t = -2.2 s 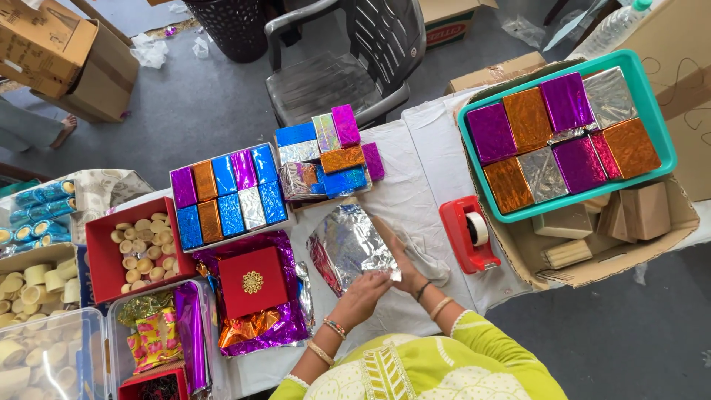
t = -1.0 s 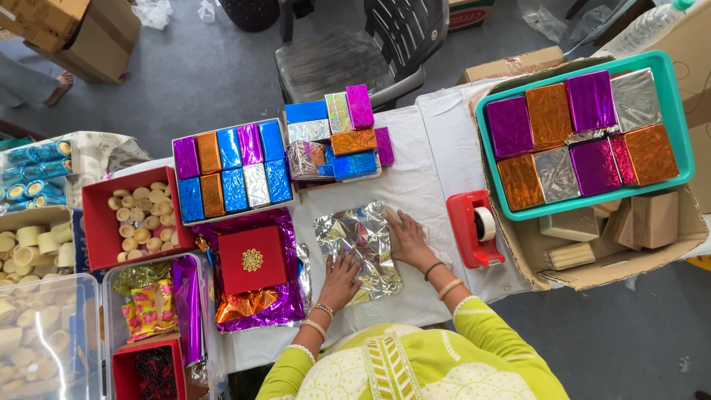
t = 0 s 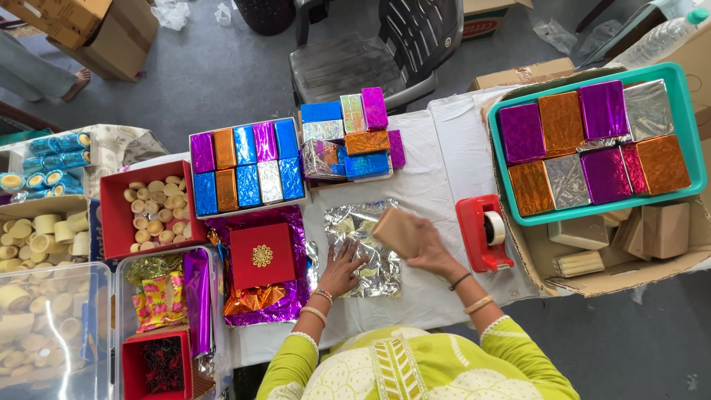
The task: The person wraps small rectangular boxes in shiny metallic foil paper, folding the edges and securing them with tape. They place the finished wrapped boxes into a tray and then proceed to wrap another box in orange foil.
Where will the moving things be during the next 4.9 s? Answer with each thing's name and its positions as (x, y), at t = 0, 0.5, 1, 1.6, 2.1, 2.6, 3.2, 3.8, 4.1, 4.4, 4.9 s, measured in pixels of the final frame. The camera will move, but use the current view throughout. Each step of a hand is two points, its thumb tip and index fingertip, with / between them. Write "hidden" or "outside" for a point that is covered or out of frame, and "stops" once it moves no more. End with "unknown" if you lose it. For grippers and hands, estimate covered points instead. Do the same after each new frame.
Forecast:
orange and silver foil sheet: (362, 249) (359, 245) (357, 247) (357, 246) (356, 235) stops
small brown rectangular box: (399, 232) (362, 243) (361, 243) (361, 237) stops
left hand: (357, 277)/(369, 257) (358, 278)/(363, 260) (354, 282)/(360, 266) (342, 302)/(353, 276) (342, 267)/(341, 262) (337, 252)/(335, 253) (365, 270)/(364, 248) (361, 270)/(365, 250) (362, 269)/(365, 250) (362, 268)/(364, 249) (359, 263)/(363, 243)
right hand: (406, 262)/(411, 217) (377, 267)/(357, 225) (376, 262)/(354, 229) (397, 264)/(383, 257) (388, 262)/(390, 255) (386, 242)/(391, 239) (389, 238)/(391, 236) (364, 231)/(369, 221) (363, 235)/(366, 223) (368, 224)/(368, 222) (363, 211)/(356, 199)

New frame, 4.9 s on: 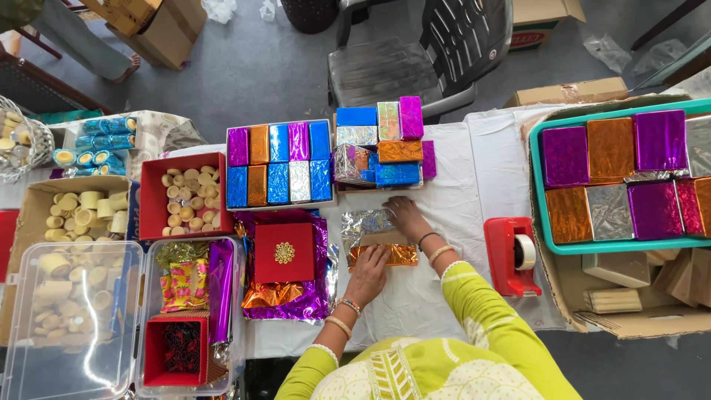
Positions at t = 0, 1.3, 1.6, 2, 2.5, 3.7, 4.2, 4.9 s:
orange and silver foil sheet: (379, 238) (381, 250) stops
left hand: (381, 270)/(387, 251) (380, 274)/(387, 252) (379, 274)/(386, 253) (372, 256)/(379, 244) (363, 233)/(365, 230) (372, 260)/(383, 239) stops
right hand: (390, 218)/(383, 205) (390, 240)/(385, 238) (396, 253)/(385, 244) (402, 257)/(388, 242) (400, 255)/(390, 242) (421, 248)/(418, 240) (427, 226)/(428, 223) (422, 241)/(415, 238)

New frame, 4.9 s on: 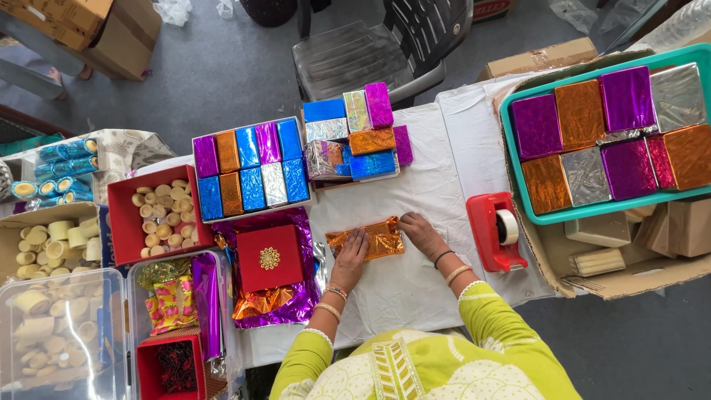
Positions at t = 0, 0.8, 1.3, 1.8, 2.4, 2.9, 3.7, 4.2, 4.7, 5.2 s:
right hand: (404, 229)/(397, 227) (390, 240)/(378, 231) (387, 234)/(385, 226) (390, 237)/(397, 223) (389, 233)/(391, 224) (394, 223)/(403, 210) (390, 229)/(392, 219) (392, 226)/(398, 218) (391, 232)/(393, 218) (393, 231)/(390, 225)

